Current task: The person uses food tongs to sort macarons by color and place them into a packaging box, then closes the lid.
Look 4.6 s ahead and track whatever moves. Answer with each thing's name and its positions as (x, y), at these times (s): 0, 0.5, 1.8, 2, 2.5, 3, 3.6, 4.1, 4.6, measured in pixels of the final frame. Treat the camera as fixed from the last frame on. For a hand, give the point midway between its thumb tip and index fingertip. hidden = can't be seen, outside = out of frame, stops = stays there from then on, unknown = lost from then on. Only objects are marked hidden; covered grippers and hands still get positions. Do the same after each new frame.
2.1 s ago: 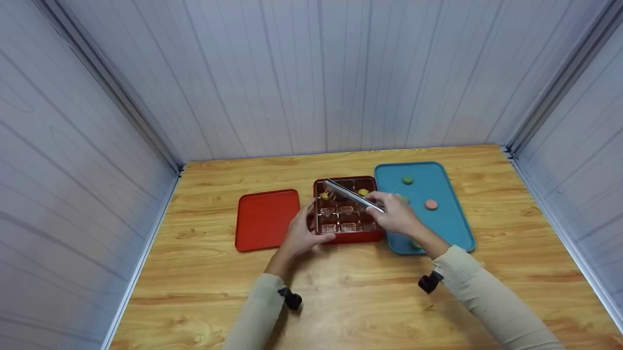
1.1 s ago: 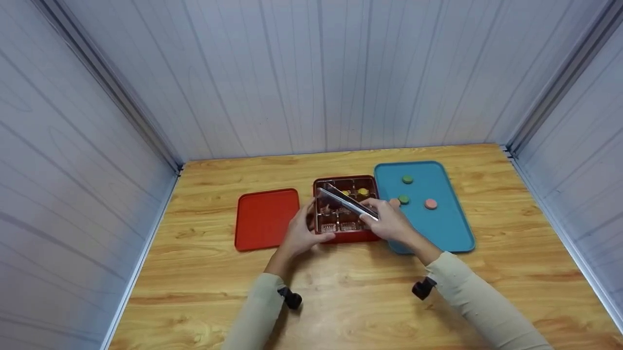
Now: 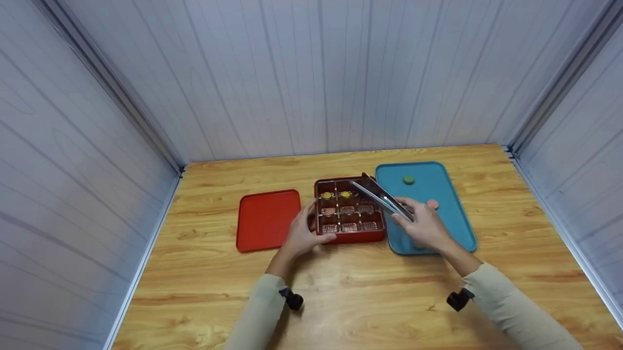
metal food tongs: (383, 197) (407, 197) (413, 208) (414, 208) (415, 209) (416, 210) (419, 200) (414, 196) (397, 196)
right hand: (390, 205) (412, 204) (422, 215) (423, 216) (423, 218) (424, 217) (425, 208) (419, 205) (403, 205)

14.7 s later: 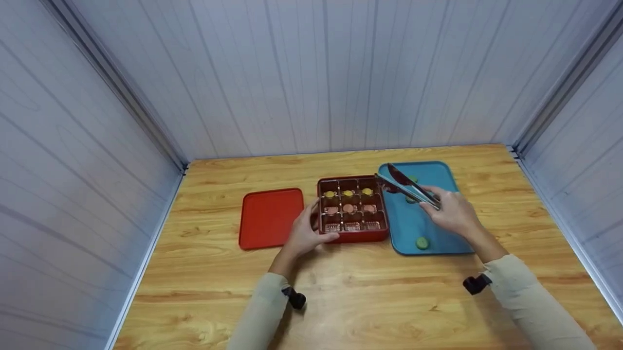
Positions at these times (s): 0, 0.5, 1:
metal food tongs: (410, 188) (426, 192) (429, 199)
right hand: (417, 194) (434, 199) (439, 205)

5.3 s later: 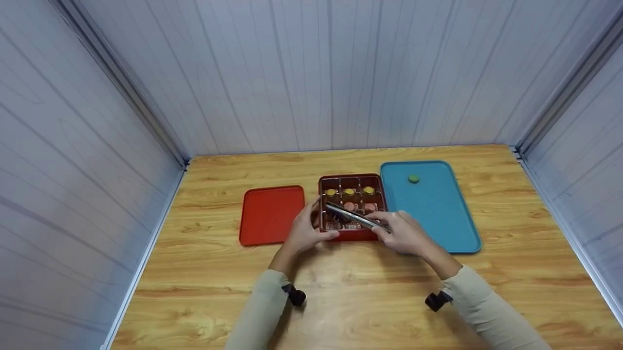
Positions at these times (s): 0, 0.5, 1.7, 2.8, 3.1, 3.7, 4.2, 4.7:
metal food tongs: (355, 217) (354, 215) (396, 188) (428, 177) (427, 179) (429, 181) (429, 178) (422, 179)
right hand: (365, 222) (364, 221) (403, 194) (436, 185) (435, 188) (436, 189) (437, 186) (429, 188)

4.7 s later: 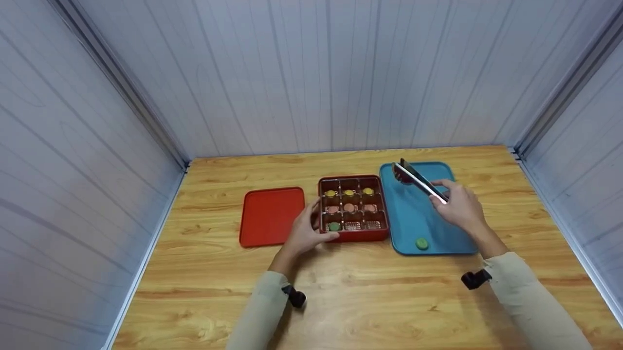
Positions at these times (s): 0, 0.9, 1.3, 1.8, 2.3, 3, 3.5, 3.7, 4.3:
metal food tongs: (422, 180) (395, 203) (381, 214) (377, 223) (376, 221) (398, 217) (423, 216) (429, 221) (446, 227)
right hand: (428, 189) (402, 210) (390, 220) (386, 227) (386, 226) (408, 222) (430, 221) (439, 223) (456, 229)

